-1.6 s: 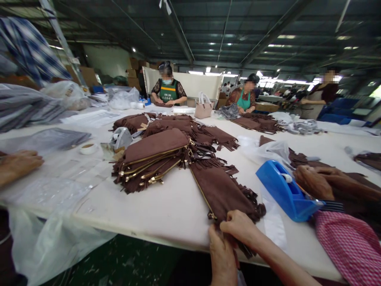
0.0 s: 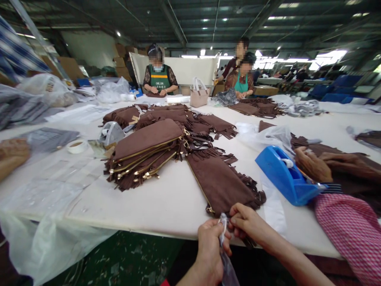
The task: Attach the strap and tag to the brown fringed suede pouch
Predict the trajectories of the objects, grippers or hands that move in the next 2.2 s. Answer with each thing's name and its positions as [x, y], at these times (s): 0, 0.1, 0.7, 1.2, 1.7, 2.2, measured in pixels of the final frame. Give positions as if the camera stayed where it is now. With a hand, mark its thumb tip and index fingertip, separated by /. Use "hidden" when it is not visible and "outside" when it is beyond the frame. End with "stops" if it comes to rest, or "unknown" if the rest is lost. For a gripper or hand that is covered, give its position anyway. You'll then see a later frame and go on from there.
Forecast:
strap wrapped in translucent plastic: [226, 256] [225, 256] [230, 255] [233, 254] [230, 252] [235, 243]
right hand: [232, 220]/[231, 215] [231, 220]/[230, 216] [226, 220]/[229, 217] [224, 219]/[230, 220] [226, 226]/[230, 221] [236, 234]/[235, 236]

